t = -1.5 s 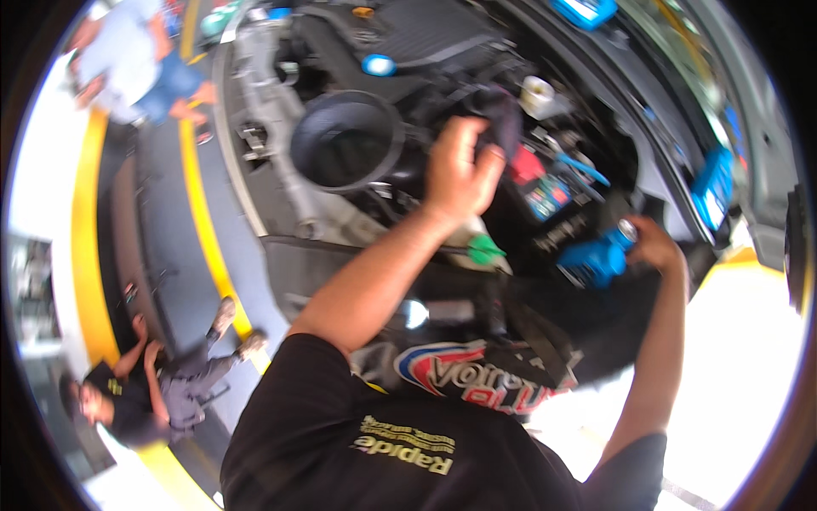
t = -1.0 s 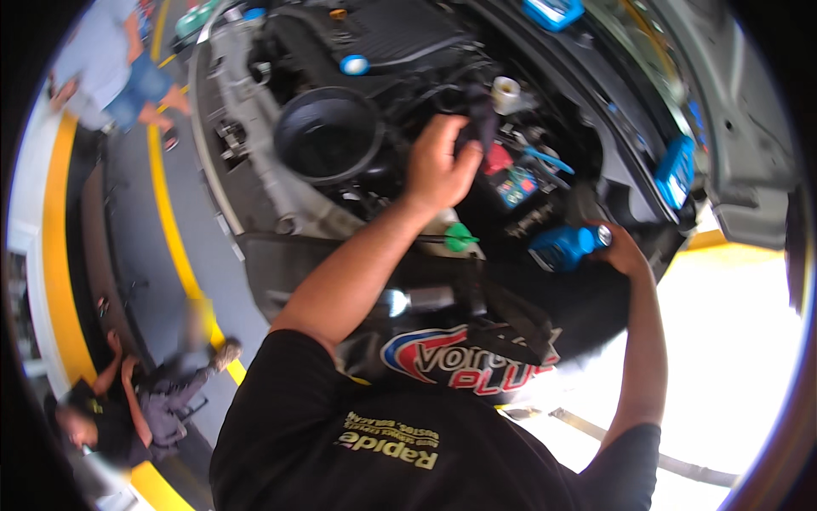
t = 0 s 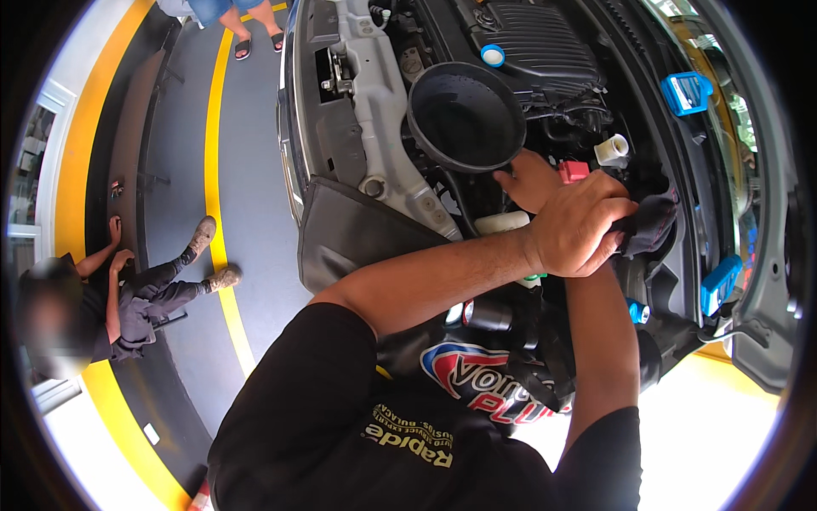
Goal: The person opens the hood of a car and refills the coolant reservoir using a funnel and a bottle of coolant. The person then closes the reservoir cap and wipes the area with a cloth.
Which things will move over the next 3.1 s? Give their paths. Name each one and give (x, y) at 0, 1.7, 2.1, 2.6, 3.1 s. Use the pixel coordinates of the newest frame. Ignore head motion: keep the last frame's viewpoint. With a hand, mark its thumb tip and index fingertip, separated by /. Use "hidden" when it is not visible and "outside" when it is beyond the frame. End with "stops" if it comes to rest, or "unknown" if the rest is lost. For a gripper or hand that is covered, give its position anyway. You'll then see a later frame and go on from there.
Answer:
dark cloth rag: (646, 222) (627, 170) stops
left hand: (616, 237)/(634, 209) (606, 203)/(611, 168) (609, 209)/(614, 172) stops
right hand: (497, 175)/(490, 150) (462, 165)/(452, 149) (466, 164)/(458, 152) (464, 165)/(457, 156) (462, 160)/(451, 148)

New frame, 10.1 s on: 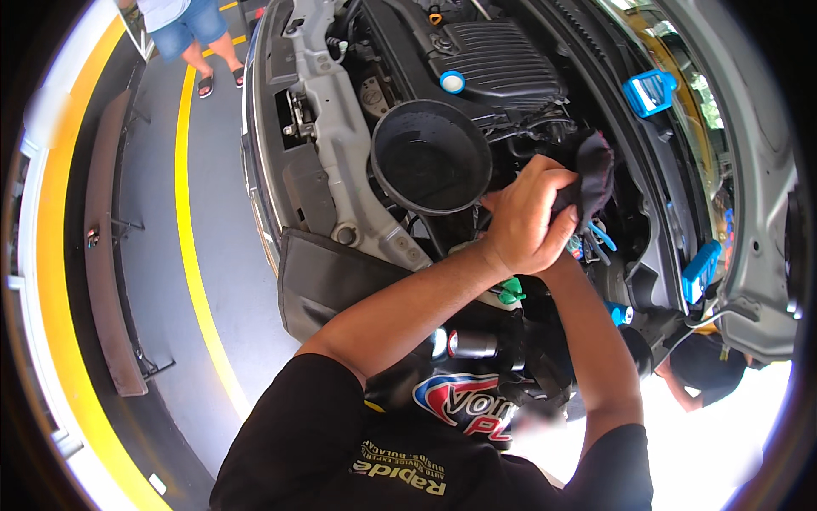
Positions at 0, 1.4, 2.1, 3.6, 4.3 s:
dark cloth rag: (586, 176) (553, 261) (554, 252) (550, 218) (571, 296)
left hand: (574, 212)/(573, 179) (537, 279)/(549, 258) (548, 257)/(546, 231) (544, 226)/(547, 184) (568, 300)/(561, 249)

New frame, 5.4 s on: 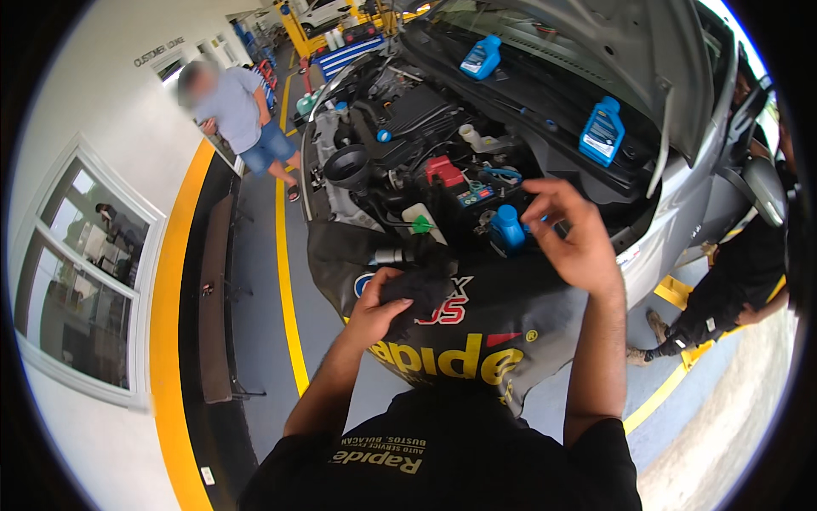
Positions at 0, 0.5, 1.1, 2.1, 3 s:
dark cloth rag: (419, 289) (589, 286) (510, 291) (514, 272) (530, 254)
left hand: (412, 300)/(409, 274) (560, 303)/(572, 251) (512, 290)/(509, 262) (506, 278)/(497, 244) (509, 263)/(540, 244)
right hand: (537, 225)/(526, 190) (484, 156)/(483, 133) (485, 176)/(485, 154) (487, 171)/(486, 152) (483, 166)/(484, 145)

